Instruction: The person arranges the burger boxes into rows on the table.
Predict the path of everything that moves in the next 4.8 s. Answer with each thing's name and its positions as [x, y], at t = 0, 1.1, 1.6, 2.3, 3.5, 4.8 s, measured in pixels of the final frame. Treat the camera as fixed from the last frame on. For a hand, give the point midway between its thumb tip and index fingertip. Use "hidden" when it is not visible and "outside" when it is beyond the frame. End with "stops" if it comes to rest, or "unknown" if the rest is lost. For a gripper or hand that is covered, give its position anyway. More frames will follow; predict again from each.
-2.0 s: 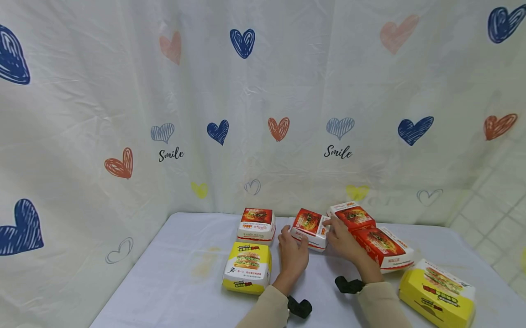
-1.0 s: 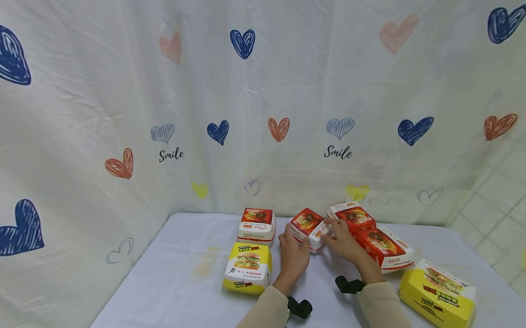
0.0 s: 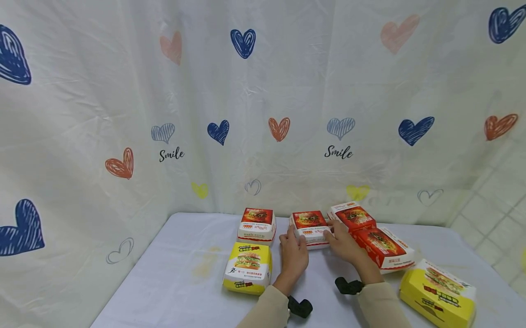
left hand: [306, 231] [304, 232] [304, 231] [304, 232] [347, 236] [369, 244]
right hand: [333, 229] [331, 229] [331, 230] [332, 230] [398, 216] [406, 248]

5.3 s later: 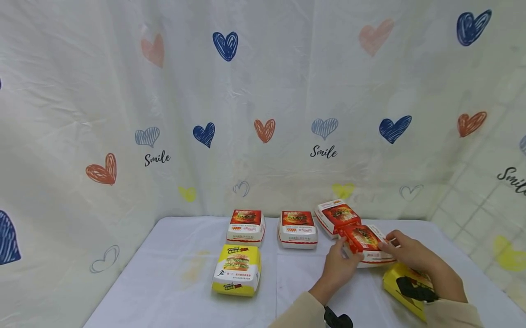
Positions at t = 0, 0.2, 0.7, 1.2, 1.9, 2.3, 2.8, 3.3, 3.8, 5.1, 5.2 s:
red and white burger box: [367, 245] [368, 247] [360, 253] [338, 263] [321, 271] stops
left hand: [363, 248] [368, 253] [352, 258] [331, 266] [312, 273] [312, 273] [313, 273] [312, 272] [313, 270] [309, 266] [308, 266]
right hand: [389, 244] [389, 244] [379, 248] [356, 257] [337, 266] [335, 267] [338, 264] stops

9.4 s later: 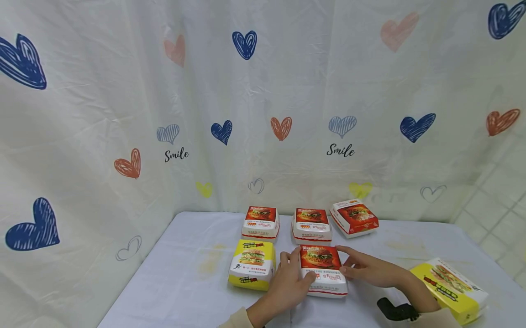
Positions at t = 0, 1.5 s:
left hand: [316, 261] [358, 242]
right hand: [345, 261] [371, 238]

